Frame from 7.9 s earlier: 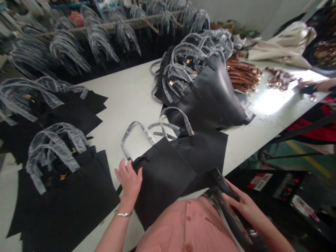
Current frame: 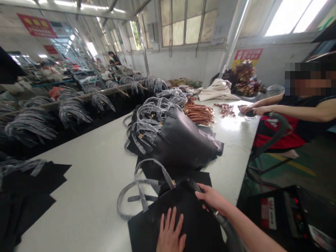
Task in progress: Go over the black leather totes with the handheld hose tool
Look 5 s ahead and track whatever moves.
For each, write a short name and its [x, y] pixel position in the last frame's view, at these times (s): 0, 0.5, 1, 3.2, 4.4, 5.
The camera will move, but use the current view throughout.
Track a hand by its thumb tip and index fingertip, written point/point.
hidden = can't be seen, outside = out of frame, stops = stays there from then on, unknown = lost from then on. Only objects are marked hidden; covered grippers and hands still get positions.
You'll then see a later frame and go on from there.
black handheld hose tool: [202, 196] [189, 191] [191, 225] hidden [182, 239] [158, 241]
left hand: [181, 233]/[184, 216] [182, 235]/[183, 216] [193, 248]/[192, 230] unknown
right hand: [196, 193]/[193, 187] [191, 198]/[190, 186] [196, 237]/[191, 216] unknown

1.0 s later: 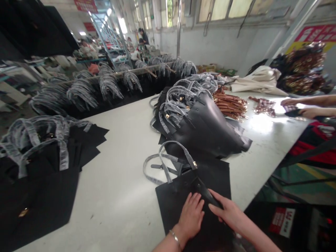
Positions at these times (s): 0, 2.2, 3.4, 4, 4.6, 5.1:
black handheld hose tool: [207, 196] hidden [198, 203] [177, 199] [166, 210] [246, 202]
black leather tote: [190, 213] [190, 213] [190, 213] [190, 213] [190, 213] [183, 200]

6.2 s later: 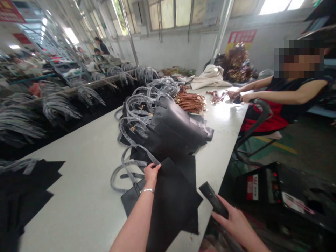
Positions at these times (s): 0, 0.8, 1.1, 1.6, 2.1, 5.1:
black handheld hose tool: [213, 200] [233, 192] [202, 191] [186, 178] [179, 178] [153, 221]
black leather tote: [167, 209] [181, 213] [180, 212] [174, 199] stops
right hand: [215, 211]/[215, 197] [231, 200]/[235, 188] [202, 198]/[203, 184] [183, 181]/[183, 177] [179, 183]/[179, 172] [157, 234]/[155, 208]

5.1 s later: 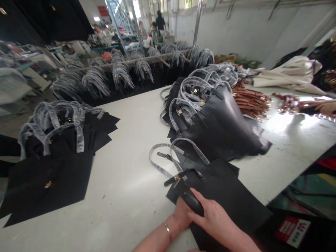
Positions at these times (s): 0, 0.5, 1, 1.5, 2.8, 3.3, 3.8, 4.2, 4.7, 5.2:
black handheld hose tool: [189, 199] [204, 193] [209, 191] [218, 189] [230, 195] [238, 205] [262, 210] [251, 198] [233, 195] [241, 192]
black leather tote: [220, 204] [222, 210] [227, 213] [228, 211] [219, 201] [216, 193] [141, 182] [135, 178] stops
black leather tote: [194, 168] [194, 168] [194, 168] [194, 168] [194, 168] [194, 168] [194, 168] [207, 194] [206, 216] [208, 215]
left hand: [197, 202]/[201, 194] [189, 182]/[190, 182] [194, 184]/[196, 183] [196, 190]/[197, 190] [187, 190]/[182, 178] [185, 188]/[183, 182] [147, 171]/[141, 166] [196, 173]/[191, 163] [206, 196]/[211, 183] [208, 200]/[213, 188]
right hand: [193, 212]/[192, 189] [208, 207]/[204, 191] [211, 200]/[209, 187] [219, 200]/[218, 186] [229, 206]/[231, 192] [238, 216]/[237, 198] [262, 216]/[261, 207] [253, 206]/[251, 196] [235, 199]/[230, 191] [236, 190]/[233, 185]

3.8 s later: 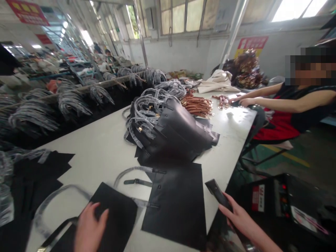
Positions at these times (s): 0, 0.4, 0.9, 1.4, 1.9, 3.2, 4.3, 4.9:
black handheld hose tool: [219, 196] [210, 190] [197, 193] [202, 188] [204, 185] [179, 211] [151, 230] [174, 191]
black leather tote: [100, 228] [91, 225] stops
black leather tote: [176, 202] [178, 204] [185, 228] [188, 222] stops
left hand: [106, 210]/[100, 206] [166, 185]/[160, 177] [179, 206]/[180, 190] [181, 209]/[182, 194] [180, 208]/[182, 194] [181, 247]/[181, 225] [181, 248]/[182, 243] [160, 201]/[164, 196]
right hand: [219, 203]/[221, 194] [211, 197]/[211, 187] [197, 198]/[195, 191] [197, 188]/[197, 184] [198, 182]/[198, 185] [177, 217]/[177, 206] [148, 238]/[149, 223] [172, 197]/[177, 187]

